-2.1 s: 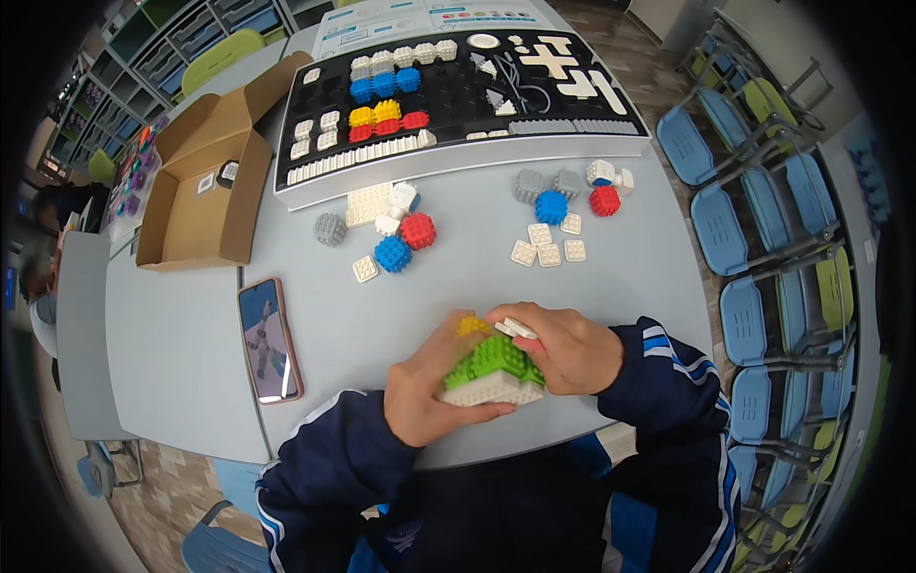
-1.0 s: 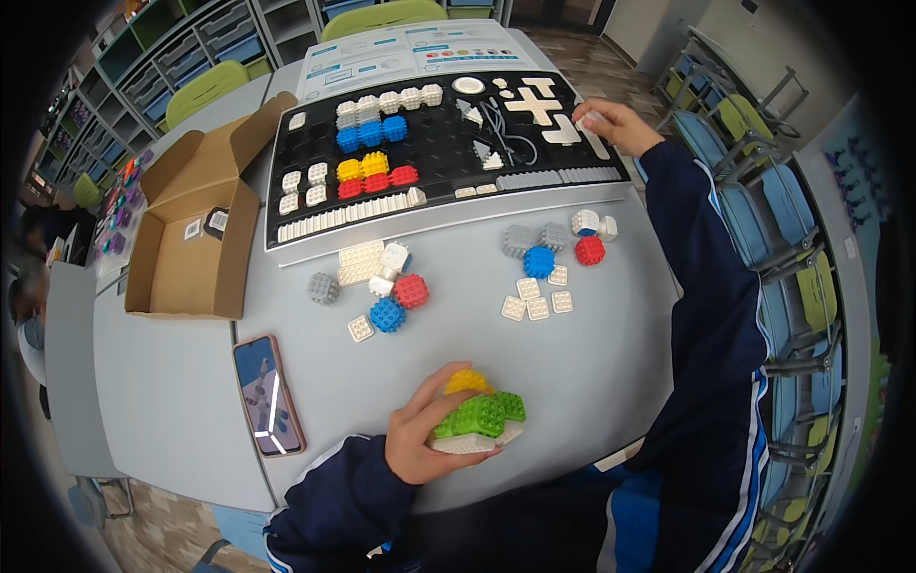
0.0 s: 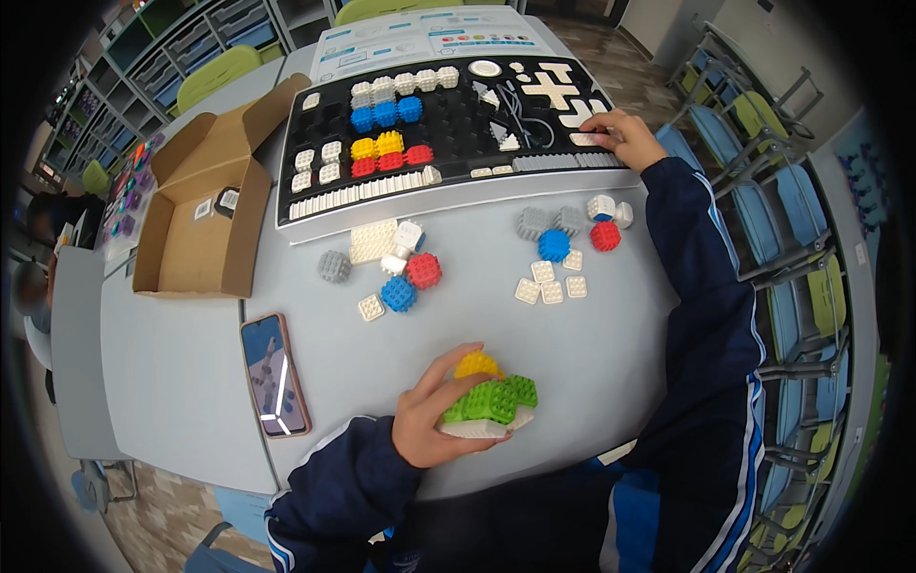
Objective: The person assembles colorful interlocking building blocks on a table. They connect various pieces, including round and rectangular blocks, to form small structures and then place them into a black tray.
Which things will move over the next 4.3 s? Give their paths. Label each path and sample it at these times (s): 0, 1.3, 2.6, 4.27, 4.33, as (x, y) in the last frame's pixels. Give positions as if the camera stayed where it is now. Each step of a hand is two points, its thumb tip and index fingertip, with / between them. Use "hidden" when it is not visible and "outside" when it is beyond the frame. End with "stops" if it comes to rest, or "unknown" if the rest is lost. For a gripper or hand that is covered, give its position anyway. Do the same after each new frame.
white strip assembly with yellow end block: (477, 400) (454, 355) (466, 269) stops
three-green-block assembly: (518, 395) (521, 318) (497, 260) stops
yellow studded block: (477, 368) (427, 338) (467, 247) (471, 255) (471, 255)
yellow studded block: hidden (520, 284) (498, 230) stops
green studded block: hidden (449, 360) hidden (470, 275) (470, 275)
green studded block: (491, 403) (482, 358) (474, 295) stops
stack of white square connectors: (563, 288) hidden hidden (574, 305) (575, 305)
left hand: (500, 437)/(492, 379) (443, 375)/(449, 337) (438, 271)/(481, 228) (380, 334)/(369, 317) (379, 335)/(368, 317)
right hand: (596, 137)/(586, 126) (540, 348)/(540, 305) (541, 270)/(524, 252) (572, 322)/(570, 294) (574, 321)/(573, 293)

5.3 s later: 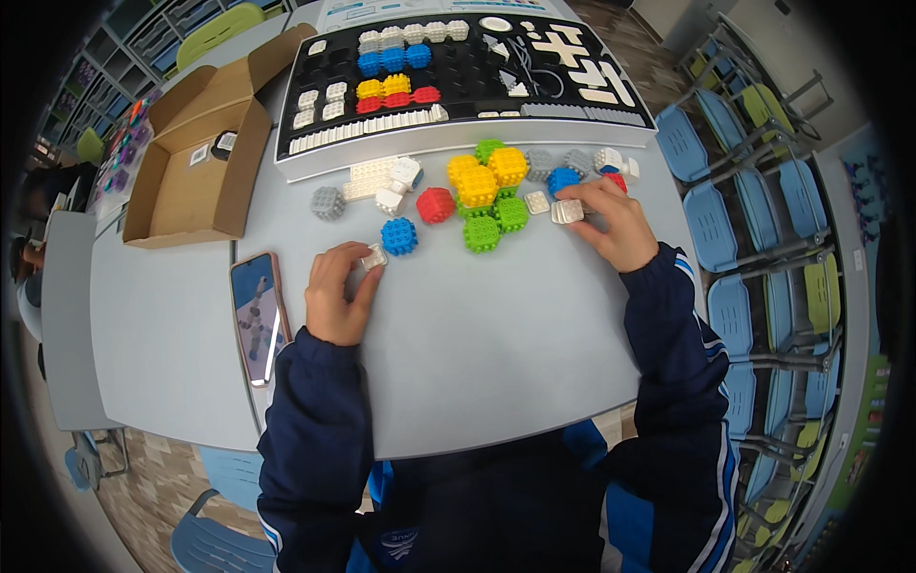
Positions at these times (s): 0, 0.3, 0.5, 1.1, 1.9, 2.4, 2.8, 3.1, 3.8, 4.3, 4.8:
stack of white square connectors: (567, 212) (565, 216) (565, 214) (589, 198) (587, 201) (569, 115) (499, 94) (486, 89) (481, 85) (477, 81) (468, 112)
left hand: (375, 270)/(366, 250) (376, 271)/(366, 251) (376, 271)/(366, 252) (375, 270)/(367, 250) (376, 276)/(366, 248) (432, 163)/(418, 139) (487, 84)/(493, 87) (490, 87)/(491, 84) (462, 69)/(467, 70) (455, 68)/(448, 75) (429, 115)/(431, 105)
right hand: (576, 225)/(564, 197) (570, 234)/(555, 205) (571, 232)/(551, 199) (593, 213)/(581, 178) (589, 211)/(582, 188) (564, 136)/(594, 105) (494, 114)/(524, 77) (487, 111)/(496, 65) (466, 86)/(448, 56) (474, 93)/(462, 68) (466, 124)/(453, 100)

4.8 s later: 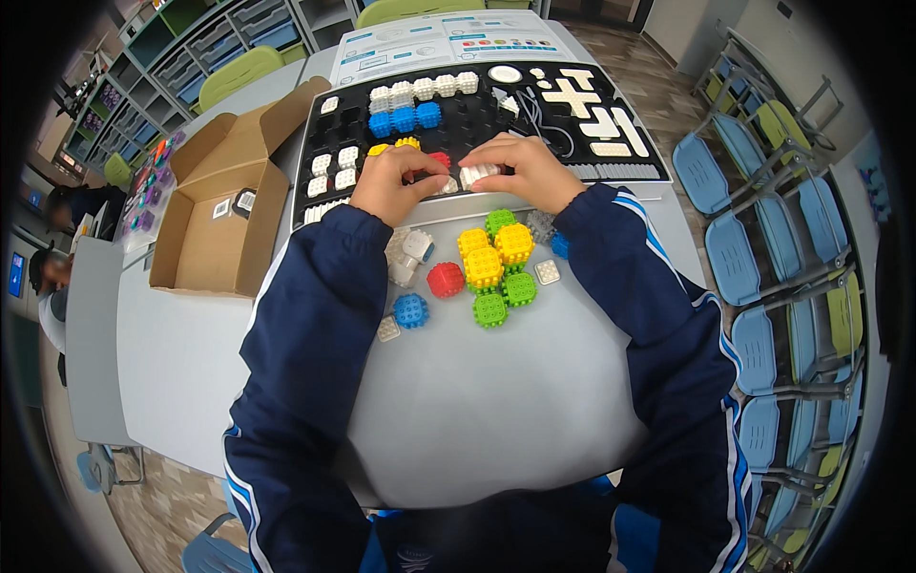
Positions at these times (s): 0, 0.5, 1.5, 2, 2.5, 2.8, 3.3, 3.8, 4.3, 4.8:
left hand: (441, 182)/(443, 170) (449, 181)/(443, 167) (476, 182)/(462, 162) (488, 185)/(470, 167) (488, 185)/(473, 168) (487, 183)/(470, 167) (488, 185)/(472, 169) (486, 185)/(471, 168) (485, 184)/(469, 167) (492, 183)/(470, 165)
right hand: (477, 190)/(464, 165) (485, 185)/(462, 158) (474, 178)/(472, 167) (509, 186)/(495, 183) (516, 182)/(502, 173) (524, 182)/(519, 177) (517, 185)/(494, 179) (516, 183)/(503, 174) (516, 181)/(525, 177) (514, 181)/(511, 182)

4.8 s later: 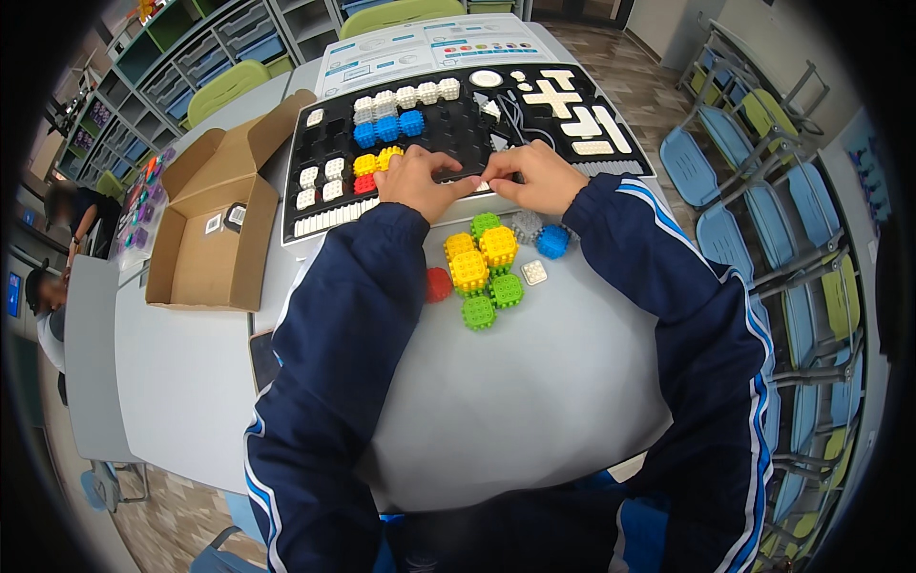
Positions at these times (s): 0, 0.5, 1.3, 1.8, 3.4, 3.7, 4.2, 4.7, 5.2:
white square connector: hidden hidden hidden hidden (465, 177) (487, 174) (503, 180) hidden hidden
white square connector: (534, 272) (534, 272) (534, 272) (534, 272) (511, 178) (510, 178) (514, 177) hidden hidden
left hand: (477, 187)/(455, 171) (482, 187)/(459, 172) (481, 189)/(459, 174) (479, 183)/(458, 168) (453, 191)/(461, 160) (492, 193)/(485, 166) (421, 164)/(440, 148) (315, 290)/(321, 267) (344, 297)/(344, 259)
right hand: (498, 185)/(495, 185) (503, 175)/(472, 155) (518, 183)/(511, 182) (509, 179)/(511, 172) (530, 170)/(516, 169) (517, 170)/(500, 174) (549, 134)/(527, 138) (636, 220)/(621, 198) (621, 243)/(612, 208)

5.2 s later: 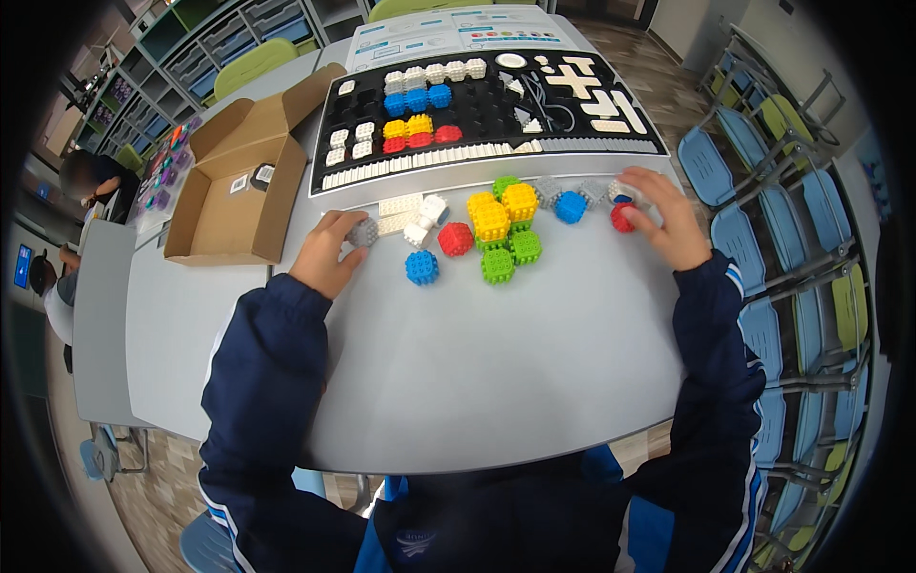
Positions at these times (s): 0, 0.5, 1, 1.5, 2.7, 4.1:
white strip assembly with yellow end block: (491, 239) (484, 237) (521, 294) (519, 298) (489, 294) (495, 295)
three-green-block assembly: (520, 229) (513, 240) (544, 316) hidden (507, 305) (493, 330)
yellow studded block: (491, 221) (482, 217) (516, 266) (510, 263) (478, 211) (475, 212)
yellow studded block: (520, 202) hidden hidden hidden (500, 209) (503, 206)
left hand: (362, 256)/(364, 218) (375, 264)/(361, 210) (562, 337)/(486, 249) (545, 316)/(487, 251) (502, 329)/(465, 258) (508, 334)/(465, 279)
right hand: (632, 213)/(623, 178) (488, 244)/(471, 194) (505, 284)/(517, 238) (495, 272)/(519, 251) (479, 228)/(483, 186) (487, 285)/(493, 269)

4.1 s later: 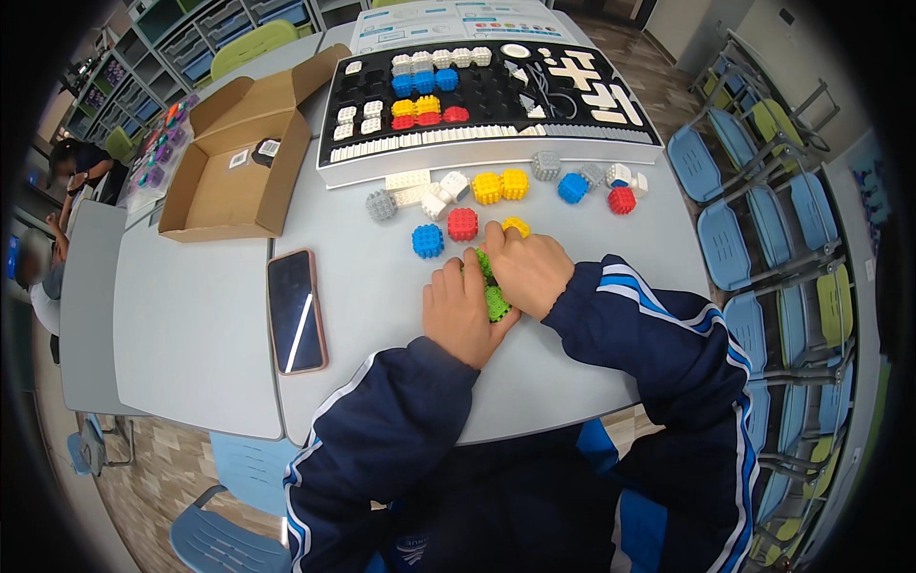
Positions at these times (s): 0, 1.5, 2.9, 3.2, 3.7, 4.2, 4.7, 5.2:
white strip assembly with yellow end block: (501, 269) (497, 257) (499, 251) (492, 253) (493, 262) stops
three-green-block assembly: (498, 304) (520, 271) (537, 256) (518, 277) stops
green studded block: (484, 264) (399, 279) (401, 263) stops
white square connector: hidden (578, 253) hidden hidden (515, 129) (525, 130) (525, 129) hidden
white square connector: (518, 272) (518, 272) hidden hidden hidden (535, 115) hidden hidden
left hand: (513, 308)/(473, 252) (411, 289)/(391, 260) (519, 309)/(514, 288) (512, 308)/(505, 286) (491, 120)/(476, 110) (496, 137)/(507, 131) (494, 137)/(514, 136) (493, 137)/(507, 132)
right hand: (494, 259)/(501, 243) (601, 236)/(566, 232) (519, 291)/(512, 269) (543, 196)/(547, 195) (515, 110)/(521, 119) (529, 106)/(525, 105) (525, 119)/(528, 115) (519, 121)/(520, 118)

